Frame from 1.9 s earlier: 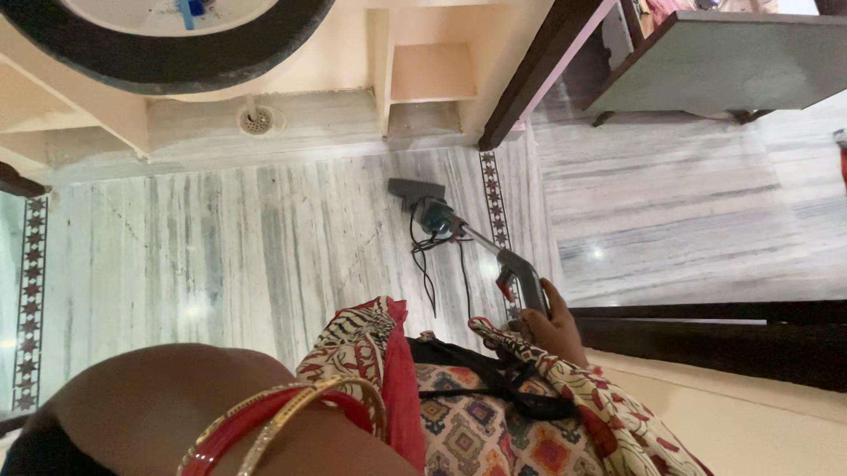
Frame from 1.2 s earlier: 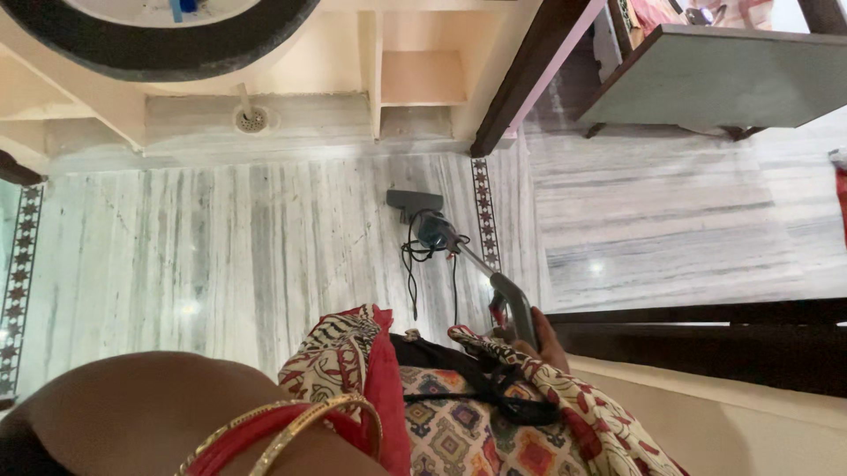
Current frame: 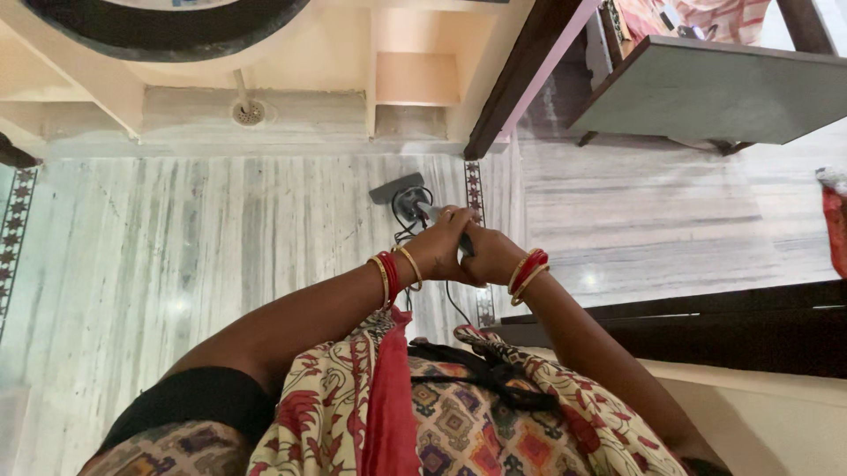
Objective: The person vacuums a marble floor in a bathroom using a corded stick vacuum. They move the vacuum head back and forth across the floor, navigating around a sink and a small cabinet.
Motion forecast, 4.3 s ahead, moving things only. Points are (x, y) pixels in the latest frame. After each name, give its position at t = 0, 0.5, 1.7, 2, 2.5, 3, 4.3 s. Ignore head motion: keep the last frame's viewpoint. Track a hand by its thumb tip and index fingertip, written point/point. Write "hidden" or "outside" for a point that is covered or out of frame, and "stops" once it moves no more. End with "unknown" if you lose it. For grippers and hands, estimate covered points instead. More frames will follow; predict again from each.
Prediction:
grey corded stick vacuum: (420, 208) (395, 247) (363, 225) (362, 242) (356, 218) (357, 222) (349, 240)
left hand: (480, 289)/(476, 211) (469, 334)/(462, 264) (446, 329)/(439, 257) (441, 336)/(434, 260) (422, 337)/(427, 260) (408, 324)/(417, 246) (429, 347)/(414, 284)
right hand: (469, 258)/(463, 230) (462, 315)/(455, 284) (428, 305)/(420, 266) (425, 309)/(419, 272) (403, 305)/(398, 257) (392, 297)/(394, 250) (419, 328)/(408, 284)

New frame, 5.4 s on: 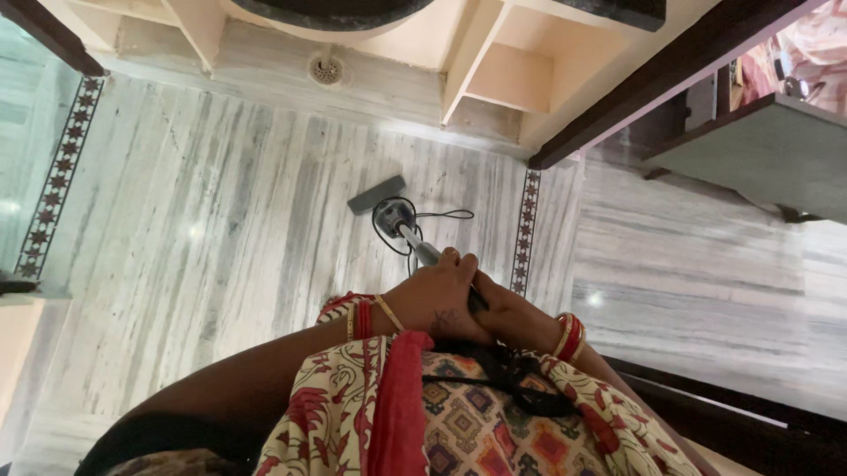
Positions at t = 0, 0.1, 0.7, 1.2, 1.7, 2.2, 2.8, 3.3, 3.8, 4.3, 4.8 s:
grey corded stick vacuum: (402, 226) (399, 218) (380, 200) (371, 191) (377, 166) (386, 225) (387, 214) (388, 181) (387, 214) (394, 176) (382, 207)
left hand: (489, 345)/(462, 273) (494, 334)/(463, 257) (463, 325)/(443, 262) (426, 292)/(433, 213) (429, 294)/(420, 212) (452, 278)/(452, 210) (443, 278)/(439, 222) (435, 311)/(439, 230) (444, 321)/(463, 237) (441, 313)/(447, 237) (455, 278)/(456, 206)
right hand: (468, 314)/(457, 267) (467, 296)/(460, 262) (444, 302)/(433, 260) (410, 258)/(401, 232) (408, 271)/(398, 252) (447, 272)/(436, 267) (448, 298)/(438, 282) (437, 288)/(436, 265) (445, 297)/(438, 280) (432, 287)/(431, 265) (433, 255)/(426, 240)

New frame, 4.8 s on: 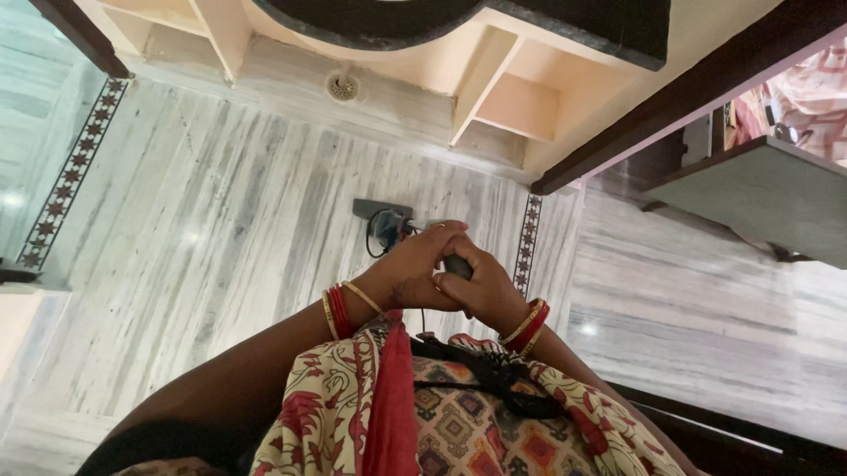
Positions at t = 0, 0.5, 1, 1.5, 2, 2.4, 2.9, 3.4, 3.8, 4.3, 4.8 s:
grey corded stick vacuum: (394, 227) (393, 219) (407, 200) (410, 213) (409, 205) (414, 201) (404, 215) (418, 204) (410, 208) (419, 191) (424, 229)
left hand: (463, 302)/(466, 230) (461, 285)/(462, 211) (451, 298)/(460, 221) (444, 324)/(461, 263) (443, 309)/(461, 244) (448, 318)/(464, 256) (446, 311)/(466, 244) (452, 315)/(467, 246) (461, 285)/(476, 222) (437, 315)/(458, 253) (454, 330)/(474, 266)
right hand: (442, 278)/(436, 262) (440, 260)/(434, 248) (430, 269)/(426, 249) (437, 307)/(433, 282) (434, 285)/(431, 270) (436, 298)/(433, 270) (434, 286)/(429, 269) (440, 294)/(436, 274) (445, 257)/(438, 244) (421, 294)/(420, 265) (444, 306)/(436, 285)

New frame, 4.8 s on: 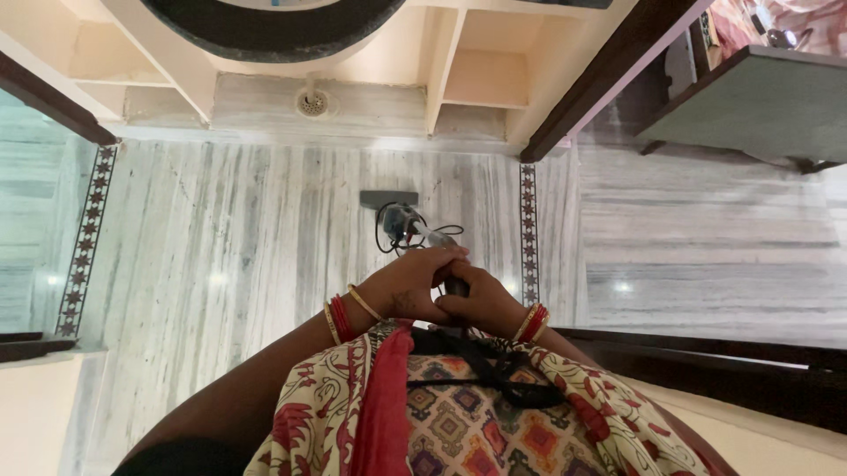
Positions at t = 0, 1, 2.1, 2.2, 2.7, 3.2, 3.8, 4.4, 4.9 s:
grey corded stick vacuum: (408, 227) (412, 228) (427, 255) (428, 251) (412, 211) (425, 219) (439, 203) (437, 228) (427, 207)
left hand: (456, 324)/(466, 255) (459, 310)/(457, 246) (481, 339)/(484, 280) (477, 337)/(483, 269) (440, 317)/(444, 263) (482, 320)/(481, 250) (469, 307)/(486, 242) (477, 321)/(486, 256) (470, 320)/(474, 256)
right hand: (443, 301)/(432, 281) (432, 293)/(429, 275) (468, 326)/(463, 309) (464, 318)/(456, 301) (427, 306)/(421, 277) (475, 299)/(465, 282) (462, 282)/(457, 269) (465, 294)/(461, 275) (465, 306)/(458, 293)

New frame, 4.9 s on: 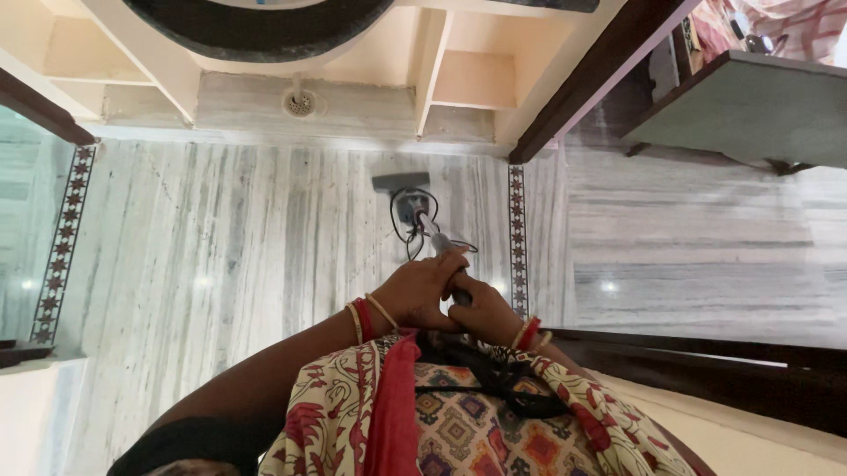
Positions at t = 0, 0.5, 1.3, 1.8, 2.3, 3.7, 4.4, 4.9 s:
grey corded stick vacuum: (418, 214) (415, 225) (403, 233) (394, 237) (374, 225) (351, 244) (336, 248) (289, 218)
left hand: (461, 326)/(464, 262) (462, 318)/(462, 265) (469, 330)/(451, 282) (457, 338)/(440, 293) (461, 331)/(440, 286) (445, 342)/(429, 303) (441, 338)/(412, 301) (397, 296)/(370, 258)
right hand: (456, 312)/(449, 299) (451, 297)/(439, 281) (461, 309)/(450, 301) (454, 319)/(440, 307) (455, 315)/(443, 307) (444, 334)/(430, 315) (433, 324)/(418, 310) (382, 281)/(365, 269)

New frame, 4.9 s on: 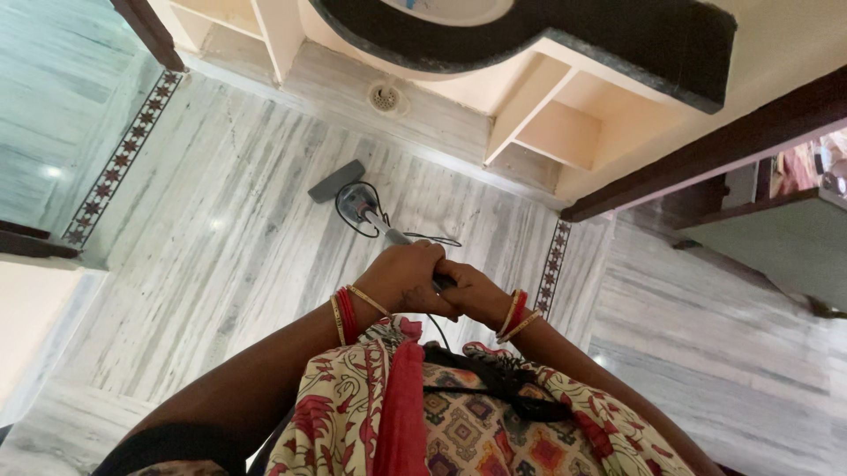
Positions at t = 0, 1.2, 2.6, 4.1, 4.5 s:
grey corded stick vacuum: (367, 212) (344, 156) (293, 163) (383, 180) (407, 210)
left hand: (452, 320)/(432, 273) (421, 246)/(415, 183) (378, 235)/(364, 161) (445, 286)/(449, 252) (480, 306)/(487, 267)
right hand: (435, 298)/(420, 280) (405, 229)/(400, 207) (366, 221)/(359, 202) (442, 273)/(435, 243) (480, 288)/(473, 261)

